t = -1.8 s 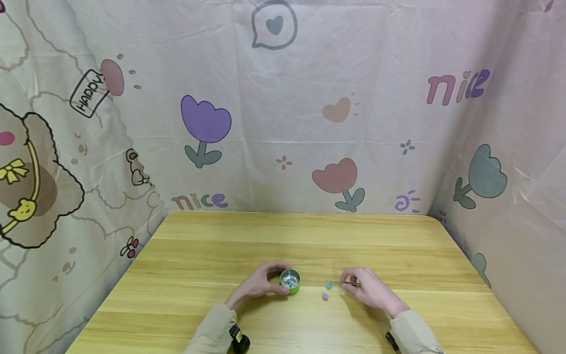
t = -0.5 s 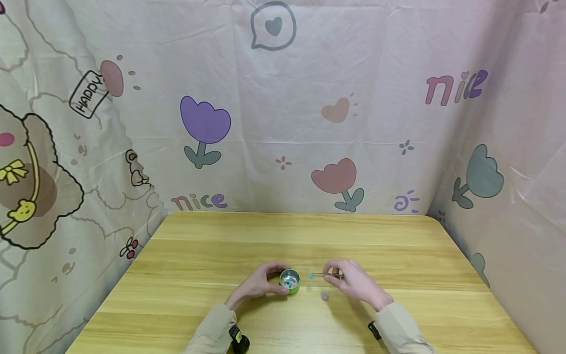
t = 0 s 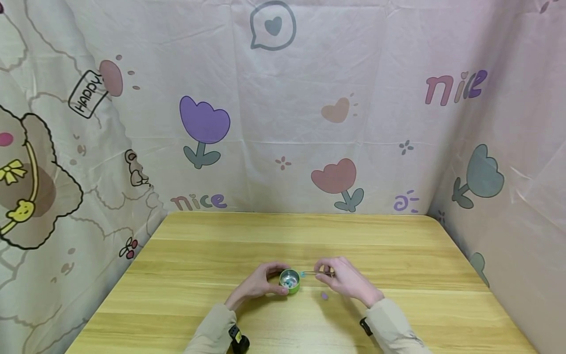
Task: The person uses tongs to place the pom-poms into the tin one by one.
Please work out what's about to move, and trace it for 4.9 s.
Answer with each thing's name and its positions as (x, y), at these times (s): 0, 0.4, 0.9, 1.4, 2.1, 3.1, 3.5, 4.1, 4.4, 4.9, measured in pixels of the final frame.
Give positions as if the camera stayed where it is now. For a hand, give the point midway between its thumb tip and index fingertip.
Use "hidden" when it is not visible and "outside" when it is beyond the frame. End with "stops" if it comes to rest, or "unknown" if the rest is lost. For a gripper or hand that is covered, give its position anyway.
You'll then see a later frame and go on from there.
small metal tongs: (318, 272) (311, 272) (308, 272) (307, 272) (313, 275) (328, 281) (332, 283) (337, 289) stops
teal pom-pom: (303, 275) (296, 274) (294, 275) (292, 282) stops
right hand: (311, 279) (305, 279) (301, 279) (301, 279) (306, 282) (320, 288) (325, 290) (330, 296) stops

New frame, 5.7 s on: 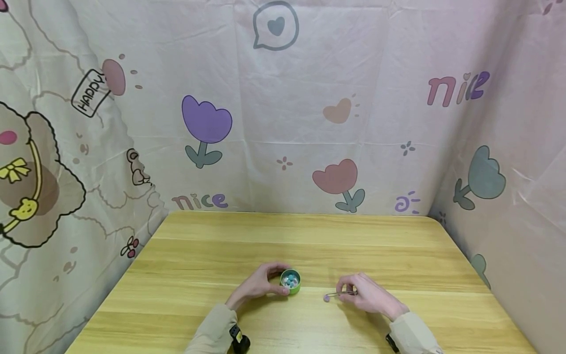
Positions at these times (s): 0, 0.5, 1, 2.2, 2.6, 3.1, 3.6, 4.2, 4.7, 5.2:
small metal tongs: (341, 293) (340, 292) (336, 287) (317, 275) (312, 272) (308, 272) (308, 272) (314, 273) (323, 274) (334, 274)
purple pom-pom: (326, 298) (326, 296) (322, 292) (303, 278) (298, 276) (295, 276) (296, 280) stops
right hand: (334, 301) (334, 299) (330, 294) (310, 281) (305, 280) (302, 279) (302, 279) (307, 280) (317, 282) (329, 283)

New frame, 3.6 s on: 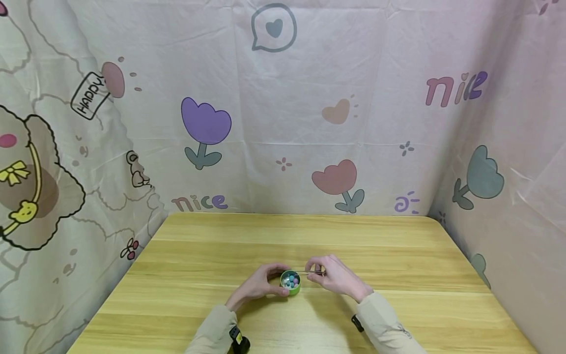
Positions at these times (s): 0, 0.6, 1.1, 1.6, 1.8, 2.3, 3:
small metal tongs: (308, 272) (314, 273) (323, 274) (334, 274) (338, 273) (342, 274) hidden
right hand: (302, 280) (307, 281) (317, 282) (329, 283) (334, 283) (340, 285) unknown

